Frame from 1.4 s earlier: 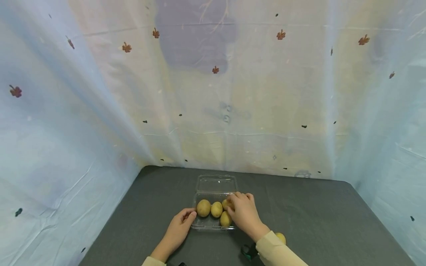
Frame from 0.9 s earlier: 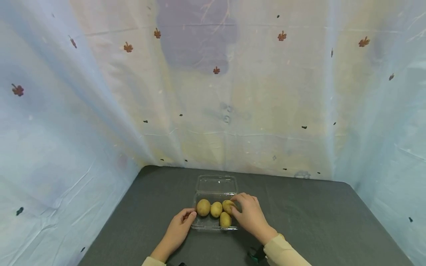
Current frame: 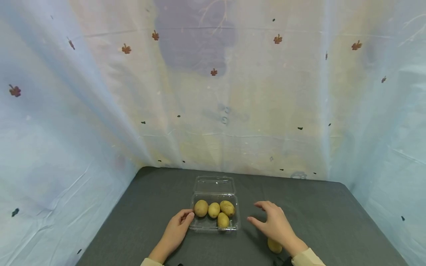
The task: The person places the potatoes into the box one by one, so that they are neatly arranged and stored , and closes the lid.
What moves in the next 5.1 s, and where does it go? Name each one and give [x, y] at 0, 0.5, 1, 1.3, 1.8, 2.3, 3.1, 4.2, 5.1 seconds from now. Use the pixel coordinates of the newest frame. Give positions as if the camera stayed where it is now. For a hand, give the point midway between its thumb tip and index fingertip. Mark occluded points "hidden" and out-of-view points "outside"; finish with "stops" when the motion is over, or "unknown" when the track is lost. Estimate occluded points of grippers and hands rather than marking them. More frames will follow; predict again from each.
small yellow potato: [275, 244] [275, 244] [275, 244] [275, 244] [276, 242] [276, 243] [261, 224] [239, 214] [233, 212]
right hand: [248, 213] [255, 220] [258, 227] [259, 230] [263, 237] [266, 244] [251, 224] [230, 213] [224, 210]

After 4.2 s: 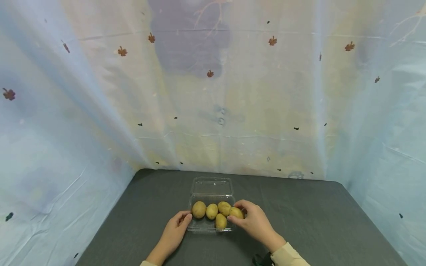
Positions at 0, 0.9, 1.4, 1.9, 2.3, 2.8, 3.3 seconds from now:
small yellow potato: [236, 214] [230, 212] [226, 211] [212, 215] [210, 218] [211, 218] [206, 223]
right hand: [227, 214] [222, 211] [218, 210] [203, 216] [200, 219] [202, 218] [204, 222]

